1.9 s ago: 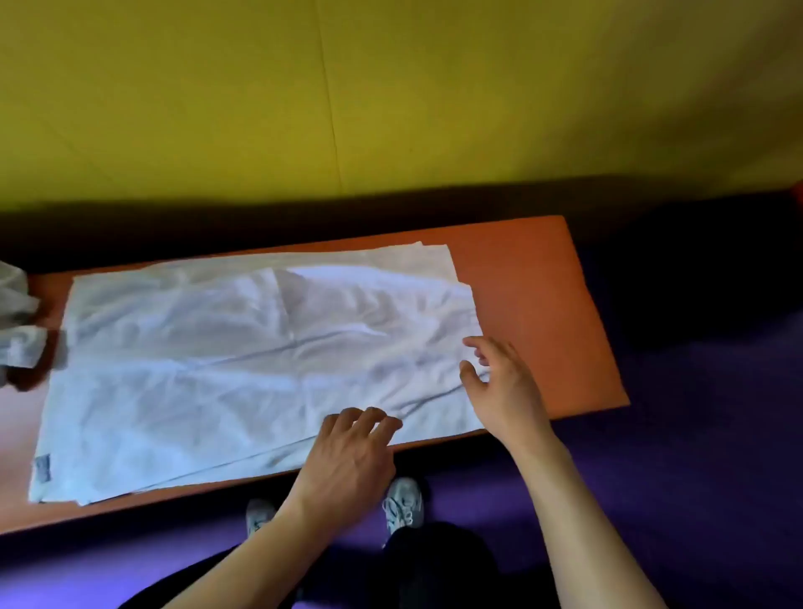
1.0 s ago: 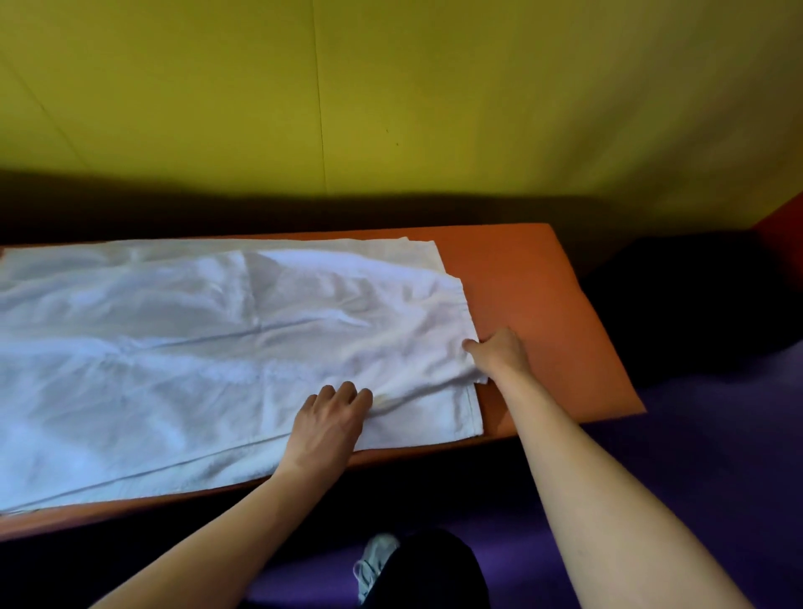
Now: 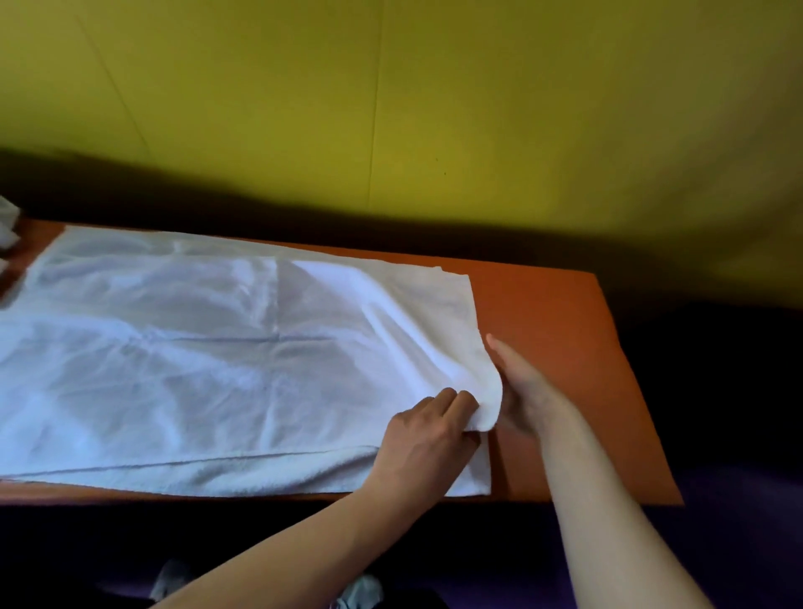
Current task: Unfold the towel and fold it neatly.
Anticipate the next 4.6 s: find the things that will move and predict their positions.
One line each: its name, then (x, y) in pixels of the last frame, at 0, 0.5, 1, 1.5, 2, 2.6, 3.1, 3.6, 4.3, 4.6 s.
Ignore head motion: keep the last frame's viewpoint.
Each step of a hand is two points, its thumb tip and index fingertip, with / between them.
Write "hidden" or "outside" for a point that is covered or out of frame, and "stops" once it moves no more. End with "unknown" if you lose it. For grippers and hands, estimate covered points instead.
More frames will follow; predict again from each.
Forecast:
thin white towel: (257, 354) (238, 353) (208, 348) (109, 355) (116, 357) (124, 359) (82, 425) (114, 384) (184, 356) (166, 357)
left hand: (463, 439)/(460, 426) (424, 422)/(406, 433) (201, 395)/(209, 411) outside outside outside outside outside (30, 339)/(4, 317) (69, 406)/(77, 374)
right hand: (479, 336)/(454, 357) (456, 279)/(453, 288) (315, 154)/(317, 180) (34, 173)/(49, 195) (50, 301)/(72, 281) (238, 413)/(255, 415) (246, 463)/(255, 458) (245, 366)/(249, 367) (261, 298)/(275, 302) (266, 346)/(288, 368)

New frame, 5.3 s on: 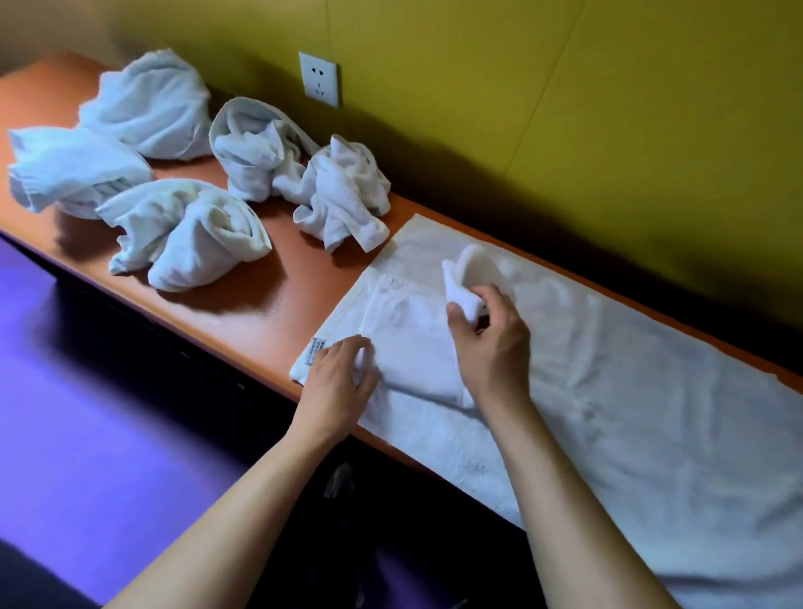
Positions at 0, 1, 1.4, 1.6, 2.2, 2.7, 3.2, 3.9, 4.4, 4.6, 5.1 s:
thin white towel: (424, 333) (415, 334) (476, 354) (553, 393) outside outside outside outside stops
thick white towel with label: (571, 408) (571, 408) (571, 408) (571, 408) (571, 408) (571, 408) (571, 408) (571, 408) (596, 421) (599, 422) (569, 413)
left hand: (373, 369)/(370, 347) (381, 340)/(362, 341) (448, 371)/(430, 353) (543, 424)/(519, 398) outside outside outside outside outside outside (744, 532)/(709, 568)
right hand: (454, 307)/(465, 304) (446, 347)/(463, 349) (537, 381)/(543, 380) (651, 445)/(652, 439) outside outside outside outside outside outside outside/(788, 335)

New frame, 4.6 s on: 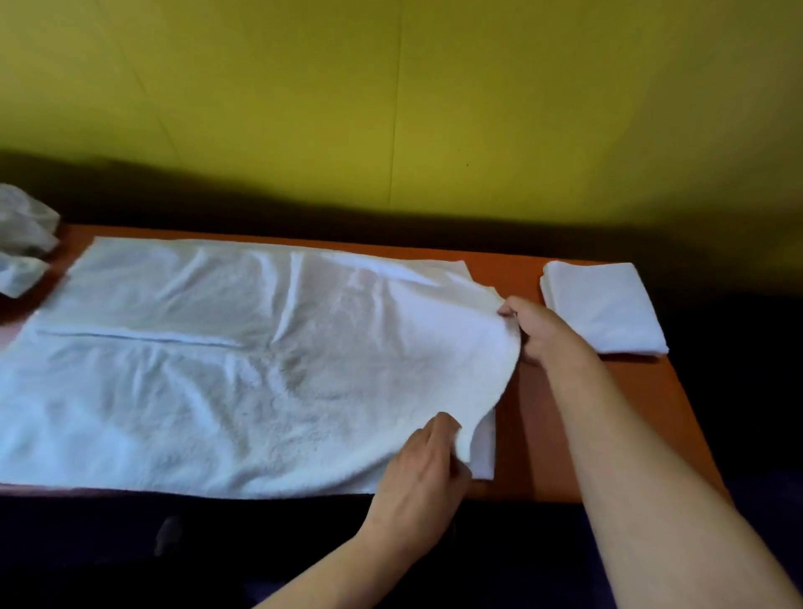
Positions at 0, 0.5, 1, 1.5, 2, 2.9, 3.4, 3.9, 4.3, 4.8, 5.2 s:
thick white towel with label: (270, 364) (218, 370) (180, 370) (165, 383) (192, 368) (145, 388) (133, 387) (164, 343) (194, 319) (179, 327) (174, 328)
left hand: (449, 467)/(452, 448) (260, 411)/(236, 457) outside outside outside outside outside outside outside (95, 360)/(109, 338) (95, 371)/(103, 333)
right hand: (495, 313)/(487, 314) (379, 230)/(383, 226) (174, 202)/(184, 204) (52, 224)/(61, 225) (140, 335)/(148, 316) (255, 468)/(263, 457) (230, 436)/(238, 415) (246, 276)/(252, 291) (260, 236)/(271, 249) (272, 302)/(290, 309) (256, 329)/(267, 351)

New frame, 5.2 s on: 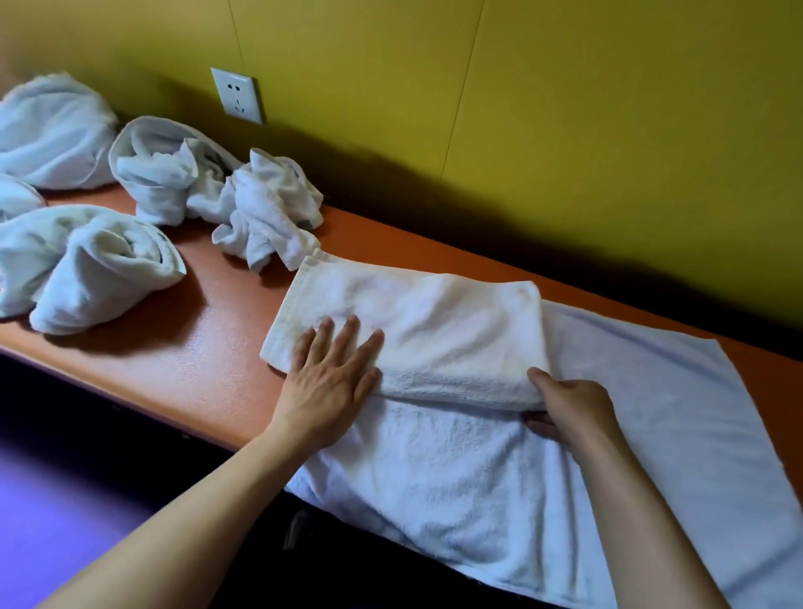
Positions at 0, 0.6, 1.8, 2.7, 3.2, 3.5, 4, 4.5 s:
thick white towel with label: (414, 335) (392, 325) (348, 316) (452, 293) (769, 465) outside outside outside
left hand: (376, 367)/(378, 327) (302, 350)/(295, 323) (281, 304)/(277, 301) (409, 296)/(386, 299) (773, 497)/(715, 461) outside outside (796, 593)/(752, 530)
right hand: (529, 369)/(533, 397) (467, 293)/(475, 291) (375, 312)/(399, 326) (515, 306)/(528, 309) outside outside outside outside

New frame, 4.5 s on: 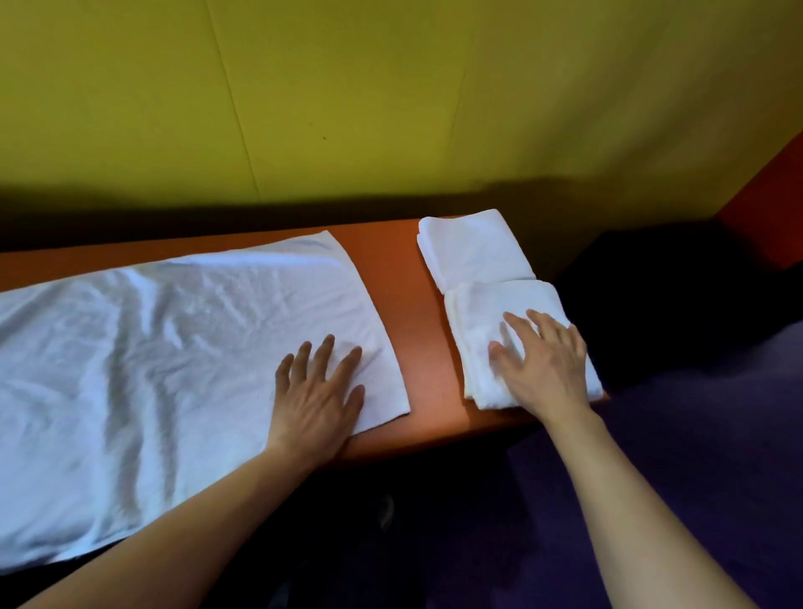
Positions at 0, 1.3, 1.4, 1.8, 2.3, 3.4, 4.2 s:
thick white towel with label: (517, 342) (497, 328) stops
plain white towel: (151, 383) (165, 389) (171, 392) (169, 367) (139, 366) (93, 373) outside
left hand: (359, 390)/(349, 362) outside outside (9, 311)/outside (247, 346)/(249, 316) (192, 365)/(170, 406) outside
right hand: (497, 341)/(510, 315) (281, 279)/(287, 252) (275, 282)/(287, 253) (286, 279)/(306, 251) (344, 249)/(357, 246) (309, 205)/(307, 201) outside

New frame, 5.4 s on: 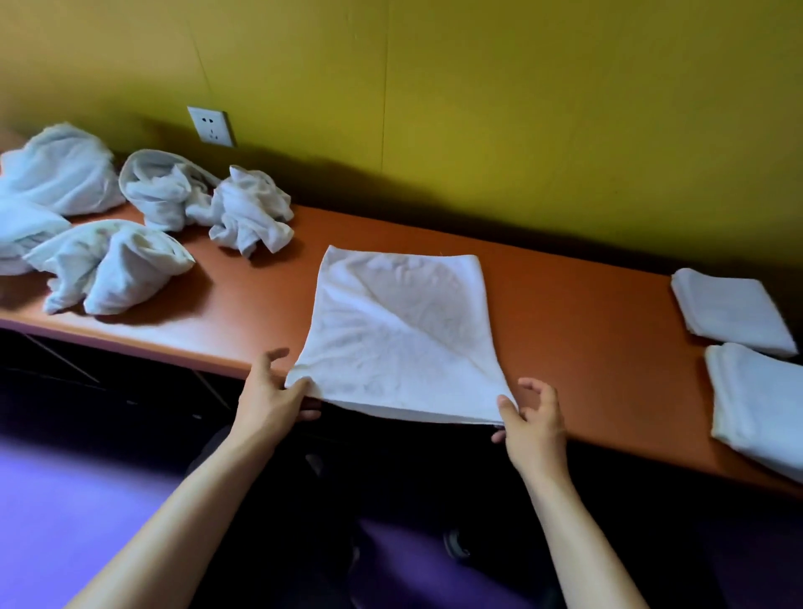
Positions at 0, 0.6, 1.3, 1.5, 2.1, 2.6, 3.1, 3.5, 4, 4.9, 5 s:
plain white towel: (401, 337) (406, 341) (404, 313) (404, 321) (425, 328) (443, 334) (456, 347) (454, 346) (444, 336) (558, 359) (599, 359)
left hand: (304, 380)/(293, 357) (300, 356)/(306, 359) (324, 256)/(314, 275) (334, 280)/(319, 269) (415, 344)/(415, 322) (425, 435)/(418, 382) (398, 376)/(391, 376) (404, 314)/(390, 337) (392, 308)/(374, 306) (524, 339)/(515, 338) (564, 343)/(551, 339)
right hand: (503, 400)/(514, 389) (528, 374)/(529, 363) (482, 264)/(482, 272) (477, 281)/(485, 268) (470, 352)/(477, 342) (450, 400)/(466, 364) (490, 398)/(493, 383) (500, 357)/(505, 354) (495, 326)/(510, 336) (599, 353)/(609, 350) (646, 355)/(661, 349)

